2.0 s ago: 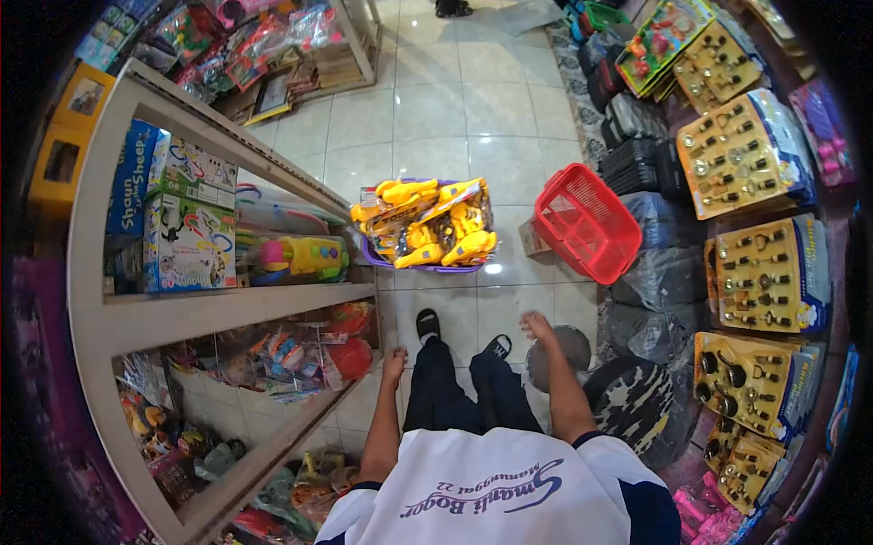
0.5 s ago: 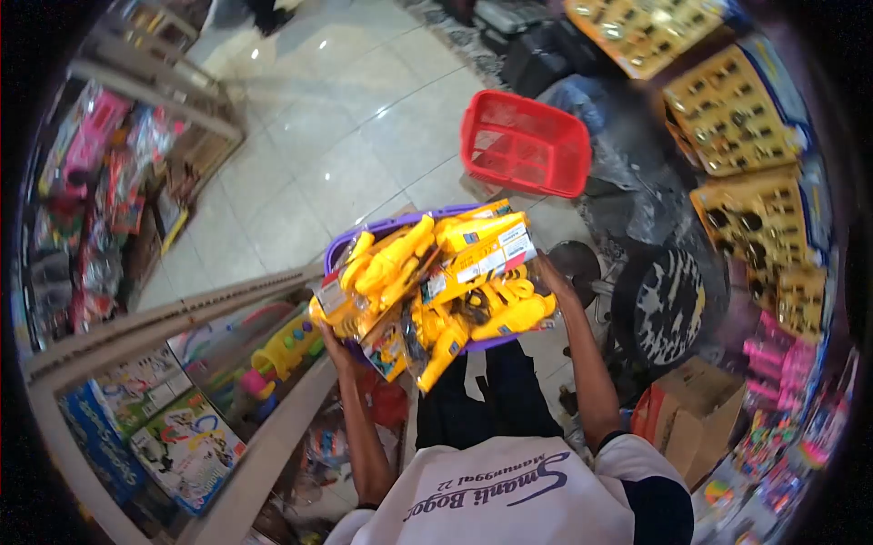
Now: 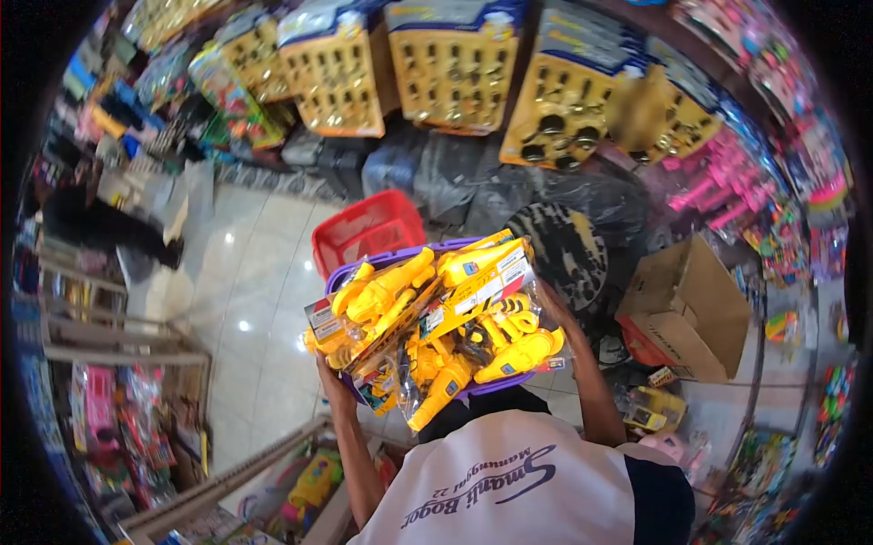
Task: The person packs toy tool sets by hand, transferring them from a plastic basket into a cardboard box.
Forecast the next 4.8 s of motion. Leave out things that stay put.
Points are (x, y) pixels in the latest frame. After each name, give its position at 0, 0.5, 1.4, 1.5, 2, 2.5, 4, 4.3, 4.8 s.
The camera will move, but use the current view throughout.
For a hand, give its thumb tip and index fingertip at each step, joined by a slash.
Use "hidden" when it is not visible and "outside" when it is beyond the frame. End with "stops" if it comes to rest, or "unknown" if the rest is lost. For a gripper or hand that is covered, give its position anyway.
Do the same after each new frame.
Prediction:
purple plastic basket: (434, 327) (557, 245) (575, 243) (575, 243) (588, 221) (575, 225) stops
yellow toy tool set pack: hidden hidden hidden hidden hidden hidden (589, 97) (600, 105) (614, 94)
yellow toy tool set pack: hidden hidden hidden hidden hidden hidden (566, 157) (573, 159) (618, 173)
left hand: (316, 351)/(333, 337) (458, 181)/(470, 187) (534, 142)/(537, 150) (540, 140)/(542, 144) (565, 110)/(571, 107) (586, 198)/(604, 191) (571, 52)/(573, 59) (586, 59)/(591, 69) (597, 43)/(599, 60)
right hand: (535, 281)/(527, 277) (652, 275)/(643, 268) (666, 291)/(650, 284) (670, 295)/(652, 286) (669, 281)/(664, 294) (645, 257)/(650, 272) (532, 181)/(583, 169) (558, 188)/(588, 186) (609, 211)/(626, 228)

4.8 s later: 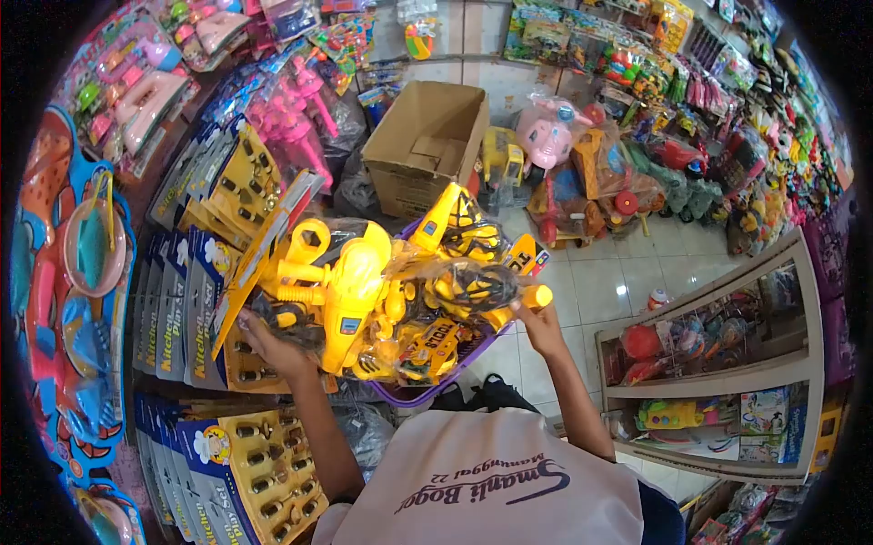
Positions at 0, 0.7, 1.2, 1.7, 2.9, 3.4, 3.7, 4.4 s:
yellow toy tool set pack: (314, 286) (545, 202) (603, 201) (613, 159) (514, 87) (487, 60) (451, 65) (428, 151)
yellow toy tool set pack: (457, 293) (648, 226) (680, 207) (625, 158) (515, 82) (482, 63) (448, 79) (446, 102)
left hand: (238, 311)/(242, 302) (466, 233)/(446, 220) (563, 230)/(556, 215) (579, 159)/(575, 158) (500, 103)/(486, 109) (465, 74)/(452, 78) (411, 73)/(415, 80) (409, 155)/(404, 160)
right hand: (510, 303)/(510, 281) (685, 251)/(670, 236) (706, 219)/(690, 209) (652, 170)/(636, 165) (541, 83)/(537, 86) (493, 51)/(479, 53) (462, 63)/(456, 68) (444, 89)/(441, 96)

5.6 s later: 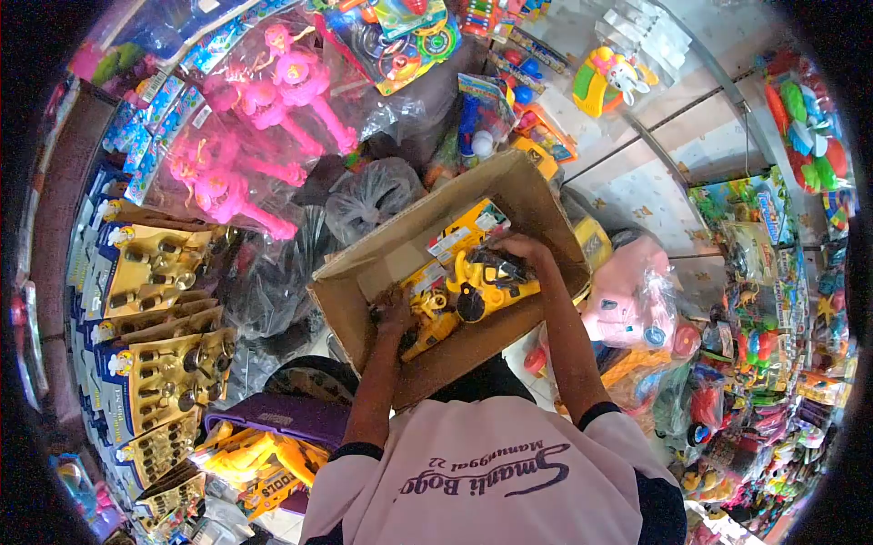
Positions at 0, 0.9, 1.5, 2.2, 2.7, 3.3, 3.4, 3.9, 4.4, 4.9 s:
yellow toy tool set pack: (426, 313) (428, 326) (425, 328) stops
yellow toy tool set pack: (480, 266) (476, 266) (457, 283) (465, 279) (434, 249) (400, 276) (398, 276) (398, 274) (395, 281) (394, 281)
left hand: (424, 319)/(408, 283) (408, 329)/(412, 295) (416, 267)/(427, 274) (425, 275)/(422, 266) (386, 273)/(386, 275) (426, 338)/(414, 304) (426, 342)/(415, 308) (411, 315)/(399, 300) (408, 309)/(366, 284) (395, 302)/(402, 274)
right hand: (487, 246)/(483, 248) (485, 252)/(476, 246) (489, 264)/(473, 265) (488, 257)/(476, 223) (472, 258)/(455, 233) (426, 290)/(414, 278) (425, 290)/(413, 279) (422, 297)/(420, 277) (413, 294)/(421, 266) (436, 294)/(441, 270)

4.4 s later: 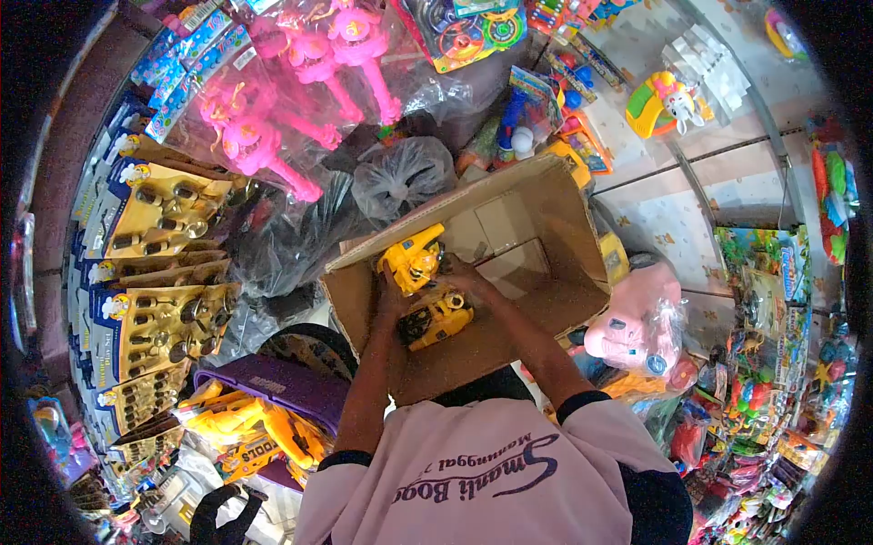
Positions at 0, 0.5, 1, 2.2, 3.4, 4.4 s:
left hand: (421, 293)/(382, 261) (410, 284)/(423, 257) (418, 292)/(427, 260) (482, 392)/(482, 393) (412, 452)/(406, 445) (288, 512)/(286, 499)
right hand: (431, 279)/(443, 252) (453, 283)/(462, 260) (457, 287)/(458, 271) (520, 376)/(515, 359) (465, 483)/(463, 481) (332, 516)/(340, 505)

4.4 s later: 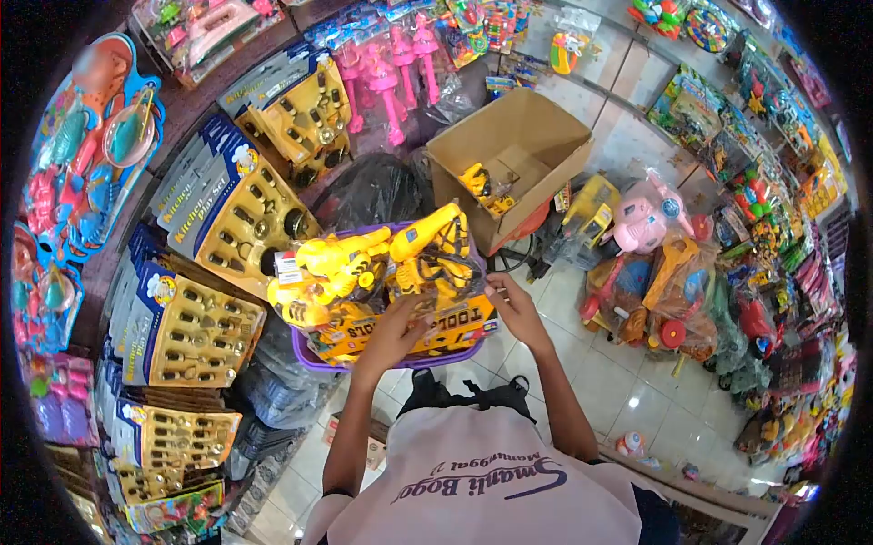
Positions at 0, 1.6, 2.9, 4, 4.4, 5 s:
yellow toy tool set pack: (416, 293) (266, 257) (335, 214) (606, 209) (597, 162) (521, 106)
yellow toy tool set pack: hidden (371, 273) (477, 262) (623, 250) (606, 208) (542, 127)
left hand: (428, 322)/(425, 298) (217, 273)/(212, 261) (305, 245)/(303, 225) (570, 235)/(570, 204) (598, 207)/(573, 166) (512, 112)/(503, 111)
right hand: (488, 295)/(491, 285) (365, 228)/(369, 217) (523, 243)/(508, 225) (650, 243)/(633, 230) (625, 199)/(610, 191) (569, 120)/(565, 120)

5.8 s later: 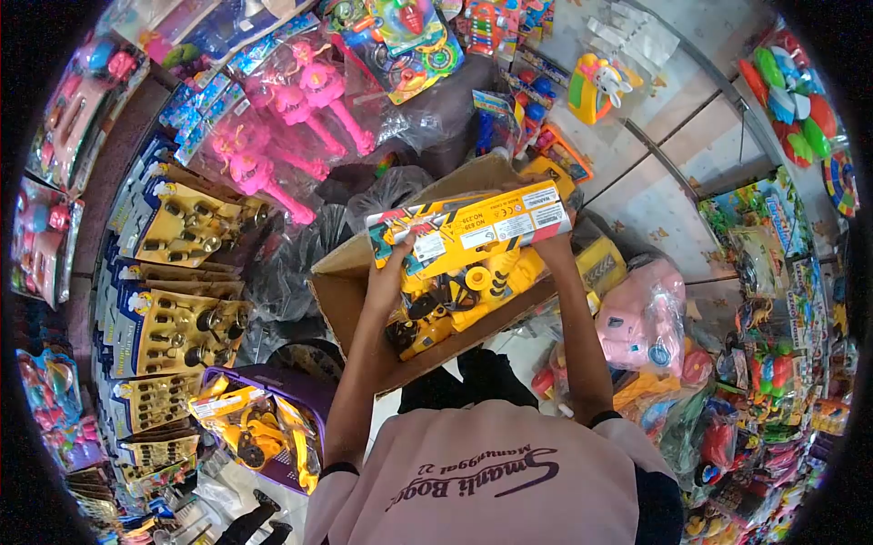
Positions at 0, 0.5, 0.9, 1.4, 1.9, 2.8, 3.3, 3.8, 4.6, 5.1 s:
yellow toy tool set pack: (436, 266) (430, 245) (415, 243) (398, 252) (402, 248) (408, 243) (433, 226) (444, 240) (460, 242) (461, 243)
yellow toy tool set pack: (480, 255) (492, 248) (493, 255) (478, 251) (474, 280) (472, 284) (480, 276) stops
left hand: (409, 237)/(411, 229) (398, 223)/(409, 221) (390, 238)/(393, 233) (375, 248)/(377, 242) (374, 248)/(378, 244) (383, 239)/(386, 236) (401, 222)/(402, 215) (425, 237)/(430, 229) (444, 294)/(462, 274) (456, 278)/(434, 244)
right hand: (513, 221)/(521, 198) (522, 220)/(529, 204) (516, 230)/(519, 221) (472, 214)/(482, 225) (484, 244)/(486, 248) (478, 286)/(487, 252) (506, 181)/(483, 194) (489, 217)/(491, 209) (495, 263)/(501, 250) (477, 261)/(495, 232)

